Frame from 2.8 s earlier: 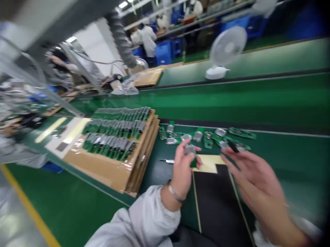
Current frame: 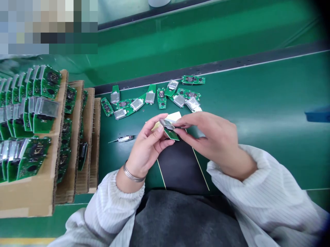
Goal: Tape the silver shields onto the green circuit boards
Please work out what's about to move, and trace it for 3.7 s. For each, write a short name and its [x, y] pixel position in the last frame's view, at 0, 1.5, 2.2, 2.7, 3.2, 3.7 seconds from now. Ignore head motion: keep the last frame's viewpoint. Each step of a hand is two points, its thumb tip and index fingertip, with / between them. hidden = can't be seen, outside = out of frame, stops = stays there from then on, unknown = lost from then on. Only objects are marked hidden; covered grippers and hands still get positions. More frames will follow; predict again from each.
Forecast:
left hand: [166, 125]/[166, 115] [172, 131]/[169, 122] [166, 128]/[170, 117] [168, 130]/[169, 117] [173, 130]/[170, 119] [172, 132]/[169, 120]
right hand: [177, 127]/[172, 128] [179, 129]/[179, 134] [181, 128]/[183, 127] [180, 129]/[183, 131] [182, 128]/[180, 134] [181, 132]/[187, 127]

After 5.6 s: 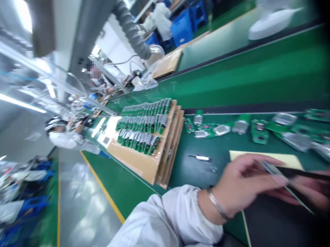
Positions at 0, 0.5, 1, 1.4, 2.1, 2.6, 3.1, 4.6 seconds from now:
green circuit board with silver shield: [284, 183] [279, 177] [274, 173] [279, 172] [288, 181] [297, 188] [282, 176] [275, 165]
black tape strip: hidden hidden [318, 171] [307, 174] [312, 166] [309, 169] [317, 164] [282, 171]

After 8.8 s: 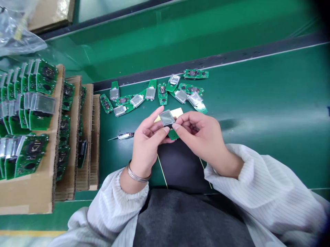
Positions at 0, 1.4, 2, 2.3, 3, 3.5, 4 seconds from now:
green circuit board with silver shield: [169, 123] [168, 124] [168, 124] [167, 124] [166, 123] [166, 125] [161, 120]
left hand: [171, 128]/[163, 106] [171, 127]/[163, 106] [173, 127]/[163, 106] [172, 126]/[163, 107] [171, 128]/[163, 106] [167, 133]/[166, 111] [164, 125]/[156, 103]
right hand: [176, 126]/[175, 129] [176, 127]/[176, 129] [175, 127]/[176, 129] [175, 127]/[176, 130] [174, 126]/[176, 130] [173, 128]/[173, 128] [173, 128]/[175, 121]

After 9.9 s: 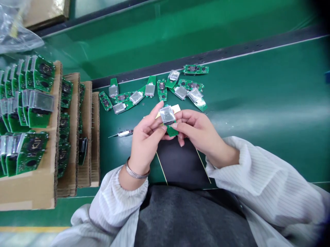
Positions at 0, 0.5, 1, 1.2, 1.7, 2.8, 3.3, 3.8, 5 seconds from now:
green circuit board with silver shield: [169, 120] [169, 120] [170, 121] [169, 121] [168, 121] [171, 121] [149, 117] [131, 147] [118, 142]
left hand: [168, 126]/[162, 103] [170, 125]/[162, 102] [168, 125]/[163, 103] [169, 125]/[163, 103] [166, 124]/[164, 104] [170, 125]/[165, 101] [144, 115]/[144, 100] [129, 150]/[132, 145] [127, 140]/[124, 126]
right hand: [168, 125]/[171, 124] [167, 126]/[171, 124] [165, 127]/[170, 124] [166, 126]/[172, 125] [170, 123]/[175, 126] [173, 124]/[177, 126] [174, 117]/[170, 117] [174, 121]/[171, 120] [163, 83]/[161, 85]

